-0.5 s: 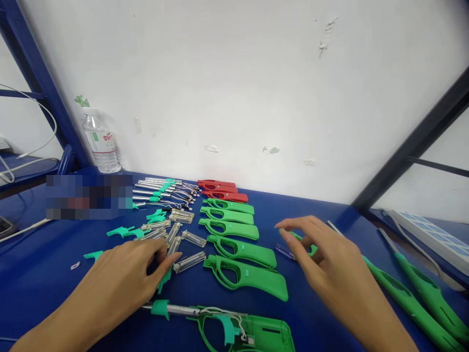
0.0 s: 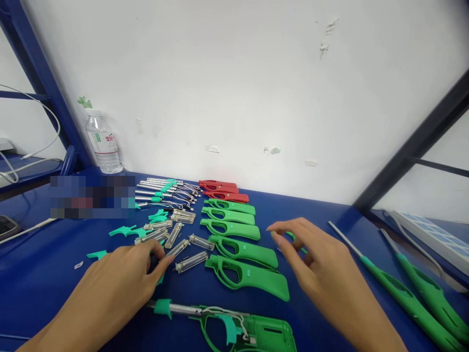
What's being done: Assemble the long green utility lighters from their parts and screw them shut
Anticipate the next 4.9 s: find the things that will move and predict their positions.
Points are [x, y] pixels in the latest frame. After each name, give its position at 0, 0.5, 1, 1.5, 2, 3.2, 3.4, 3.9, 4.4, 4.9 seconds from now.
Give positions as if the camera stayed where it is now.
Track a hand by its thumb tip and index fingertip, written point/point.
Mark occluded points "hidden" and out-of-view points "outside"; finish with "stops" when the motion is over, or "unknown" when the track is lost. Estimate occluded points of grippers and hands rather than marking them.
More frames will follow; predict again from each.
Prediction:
clear plastic gas tank: [177, 250] [176, 250] [177, 248] [174, 239] [188, 257] [241, 256] [230, 266] [211, 279] [208, 281] [188, 281]
small metal valve lever: hidden hidden hidden hidden hidden hidden hidden [196, 282] [195, 283] [181, 283]
left hand: [170, 252]/[161, 268] [163, 256]/[160, 267] [165, 251]/[161, 261] [158, 231]/[151, 255] [172, 243]/[166, 260] [151, 254]/[148, 268] unknown
right hand: [276, 235]/[267, 237] [270, 237]/[261, 240] [267, 238]/[258, 239] [246, 248]/[234, 249] [195, 260]/[191, 262] [225, 254]/[234, 262] [210, 272]/[228, 270] [202, 283]/[208, 280] [206, 279]/[208, 282] [206, 261]/[196, 291]

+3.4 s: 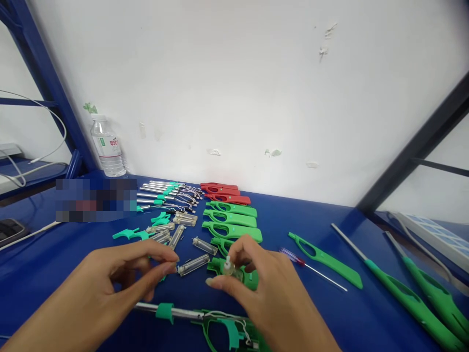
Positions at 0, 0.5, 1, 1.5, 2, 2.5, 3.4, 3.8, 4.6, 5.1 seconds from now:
clear plastic gas tank: [232, 269] [214, 282] [211, 284] [191, 284] [185, 285] [269, 272] [262, 312] [259, 313] [258, 317] [257, 318]
small metal valve lever: hidden [198, 285] [197, 286] [184, 286] [179, 287] [262, 273] [255, 320] [252, 323] [251, 326] [249, 327]
right hand: [213, 275]/[230, 273] [204, 286]/[211, 283] [208, 281]/[210, 285] [208, 263]/[199, 294] [198, 263]/[187, 295] [259, 270]/[252, 283] [257, 314]/[256, 334] [256, 310]/[245, 325] stops

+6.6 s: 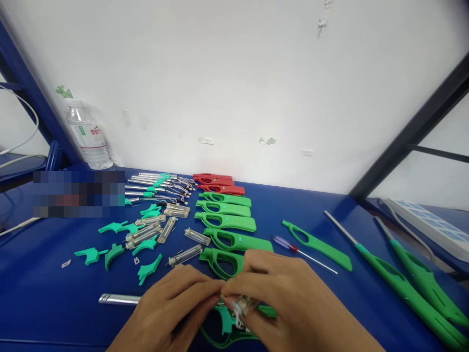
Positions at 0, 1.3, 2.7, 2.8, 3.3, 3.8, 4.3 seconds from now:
clear plastic gas tank: [244, 306] [235, 287] [242, 292] [242, 292] [239, 295] [240, 297] [249, 295]
small metal valve lever: [237, 315] [224, 288] [224, 291] [224, 291] [224, 294] stops
left hand: [214, 293]/[226, 288] [204, 282]/[228, 287] [208, 283]/[218, 298] [208, 282]/[219, 297] [208, 281]/[221, 297] [208, 282]/[221, 300] [208, 281]/[221, 292]
right hand: [238, 294]/[224, 312] [239, 295]/[226, 301] [237, 294]/[233, 311] [237, 295]/[233, 312] [239, 299]/[231, 313] [237, 304]/[230, 316] [242, 301]/[236, 315]

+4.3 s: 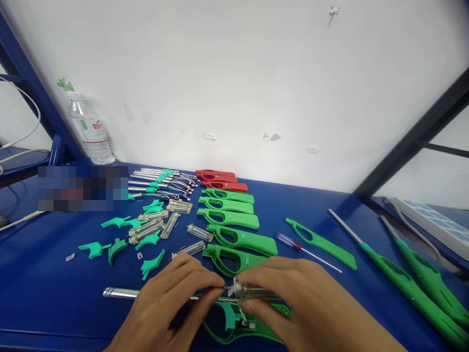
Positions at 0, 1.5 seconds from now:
clear plastic gas tank: [253, 291] [268, 300]
small metal valve lever: [231, 290] [250, 301]
left hand: [212, 277]/[225, 288] [211, 289]/[225, 304]
right hand: [245, 298]/[240, 311] [267, 315]/[257, 310]

